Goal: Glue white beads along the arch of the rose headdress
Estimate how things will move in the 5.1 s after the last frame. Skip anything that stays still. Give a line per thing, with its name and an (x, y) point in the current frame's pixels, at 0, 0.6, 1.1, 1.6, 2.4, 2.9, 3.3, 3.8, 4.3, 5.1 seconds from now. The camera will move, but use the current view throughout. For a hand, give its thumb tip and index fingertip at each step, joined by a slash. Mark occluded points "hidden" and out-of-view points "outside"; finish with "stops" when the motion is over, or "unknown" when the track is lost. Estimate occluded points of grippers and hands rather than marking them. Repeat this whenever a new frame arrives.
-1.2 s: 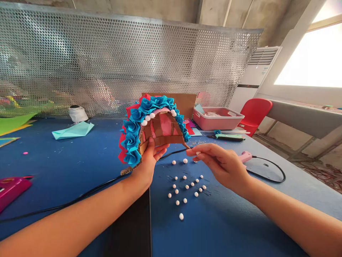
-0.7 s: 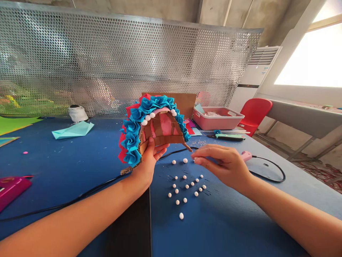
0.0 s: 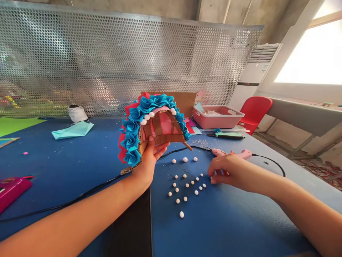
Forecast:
blue and red rose headdress: (153, 126) (153, 125) (155, 127) (157, 128) (159, 129) (159, 129) (160, 129) (160, 130) (151, 126) (155, 127)
pink hot glue gun: (230, 155) (232, 159) (234, 130) (246, 148) (233, 155) (236, 156) (236, 156) (232, 159) (232, 153) (232, 158)
left hand: (153, 134)/(155, 131) (155, 133)/(154, 129) (155, 135)/(156, 132) (157, 136)/(160, 134) (161, 137)/(162, 133) (159, 136)/(161, 133) (159, 136)/(162, 133) (160, 137)/(160, 133) (155, 133)/(154, 129) (154, 134)/(156, 135)
right hand: (212, 178)/(213, 181) (239, 157)/(224, 156) (239, 137)/(230, 128) (221, 146)/(214, 143) (217, 154)/(217, 151) (222, 155)/(220, 155) (223, 155)/(220, 157) (218, 157)/(220, 159) (247, 153)/(230, 150) (211, 168)/(215, 171)

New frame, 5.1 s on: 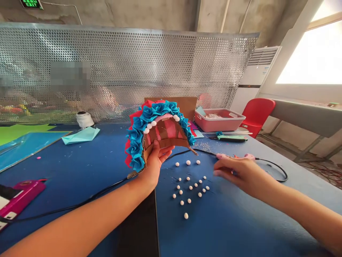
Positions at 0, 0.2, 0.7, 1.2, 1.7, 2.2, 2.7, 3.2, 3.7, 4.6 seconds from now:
blue and red rose headdress: (159, 131) (160, 133) (162, 133) (164, 134) (165, 135) (165, 135) (166, 135) (165, 134) (165, 133) (169, 135)
pink hot glue gun: (233, 158) (233, 158) (233, 158) (233, 158) (233, 158) (233, 158) (233, 158) (233, 158) (233, 158) (250, 178)
white bead: (215, 173) (208, 148) (195, 122) (196, 124) (192, 128) (188, 128) (189, 127) (182, 120) (179, 119) (197, 131)
left hand: (159, 138)/(160, 139) (161, 138)/(162, 138) (163, 141)/(164, 137) (163, 140)/(164, 137) (165, 141)/(167, 138) (166, 141)/(168, 138) (165, 143)/(168, 138) (166, 141)/(167, 139) (164, 141)/(168, 143) (169, 142)/(170, 139)
right hand: (214, 170)/(218, 174) (218, 151)/(210, 150) (199, 122)/(199, 121) (204, 126)/(198, 127) (199, 129)/(191, 130) (197, 129)/(190, 130) (196, 131)/(191, 130) (219, 118)/(215, 114) (258, 154)/(235, 153) (233, 161)/(224, 156)

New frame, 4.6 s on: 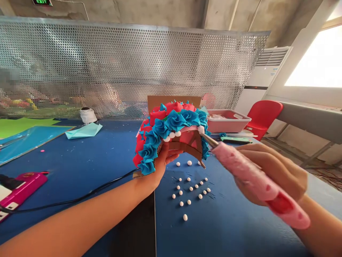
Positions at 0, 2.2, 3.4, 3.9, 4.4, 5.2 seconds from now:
pink hot glue gun: (256, 182) (232, 174) (230, 178) (233, 178) (238, 183) (235, 172)
right hand: (237, 164)/(228, 158) (229, 166)/(228, 172) (222, 170)/(225, 174) (225, 169)/(228, 175) (227, 170)/(224, 169) (228, 166)/(229, 170)

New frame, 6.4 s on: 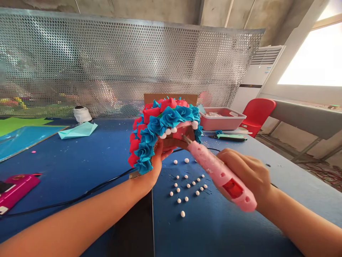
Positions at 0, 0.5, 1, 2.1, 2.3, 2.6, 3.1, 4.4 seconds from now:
blue and red rose headdress: (164, 131) (154, 126) (155, 127) (164, 131) (164, 131) (164, 132) (165, 132) (159, 128)
pink hot glue gun: (221, 175) (236, 157) (243, 159) stops
white bead: (194, 124) (166, 108) (169, 110) hidden hidden hidden hidden (174, 116)
white bead: (195, 160) (195, 160) (195, 160) (163, 122) (165, 123) (166, 124) hidden (153, 119)
left hand: (163, 137)/(166, 136) (154, 135)/(156, 133) (154, 135)/(156, 133) (164, 138)/(167, 136) (165, 138)/(168, 136) (164, 139)/(167, 136) (166, 139)/(167, 135) (159, 135)/(163, 138)
right hand: (219, 168)/(217, 169) (244, 153)/(238, 156) (197, 155)/(198, 156) (184, 123)/(175, 127) (184, 124)/(175, 128) (183, 126)/(175, 128) (183, 128)/(176, 130) (174, 161)/(174, 161)

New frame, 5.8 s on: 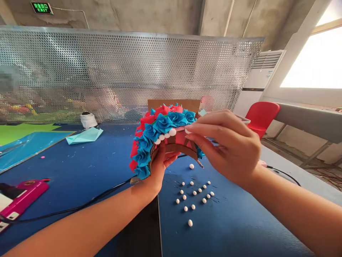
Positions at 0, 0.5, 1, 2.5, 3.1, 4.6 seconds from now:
pink hot glue gun: (261, 163) (261, 163) (261, 163) (261, 163) (262, 137) (220, 166)
white bead: hidden hidden hidden (181, 122) (187, 122) (195, 126)
white bead: (173, 132) (174, 131) (176, 135) (164, 125) (170, 125) (180, 127)
white bead: (188, 131) (188, 129) (192, 132) (177, 121) (183, 122) (192, 125)
right hand: (196, 133)/(189, 136) (193, 132)/(187, 134) (192, 137)/(193, 136) (263, 169)/(243, 154) (225, 143)/(226, 129) (212, 164)/(217, 165)

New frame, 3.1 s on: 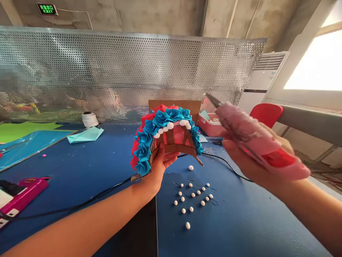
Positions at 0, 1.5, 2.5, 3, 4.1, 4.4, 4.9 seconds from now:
pink hot glue gun: (259, 141) (217, 169) (218, 170) (218, 169) (235, 167) (241, 169) (241, 169)
white bead: (186, 124) (194, 127) (194, 126) (194, 126) (175, 117) (174, 119) (188, 124)
white bead: (170, 126) (180, 128) (179, 128) (179, 128) (161, 119) (160, 121) (172, 126)
white bead: (182, 123) (191, 126) (191, 126) (191, 126) (171, 116) (171, 118) (184, 124)
white bead: (191, 168) (191, 168) (191, 168) (191, 168) (191, 168) (189, 170) (213, 119)
left hand: (166, 142)/(167, 140) (169, 144)/(168, 140) (168, 146)/(165, 138) (168, 145)/(166, 139) (160, 142)/(159, 138) (159, 141)/(158, 138) (166, 144)/(164, 139)
right hand: (224, 145)/(225, 131) (211, 166)/(216, 167) (211, 167)/(218, 169) (213, 167)/(219, 170) (228, 155)/(222, 155) (189, 168)/(189, 169) (213, 119)/(210, 117)

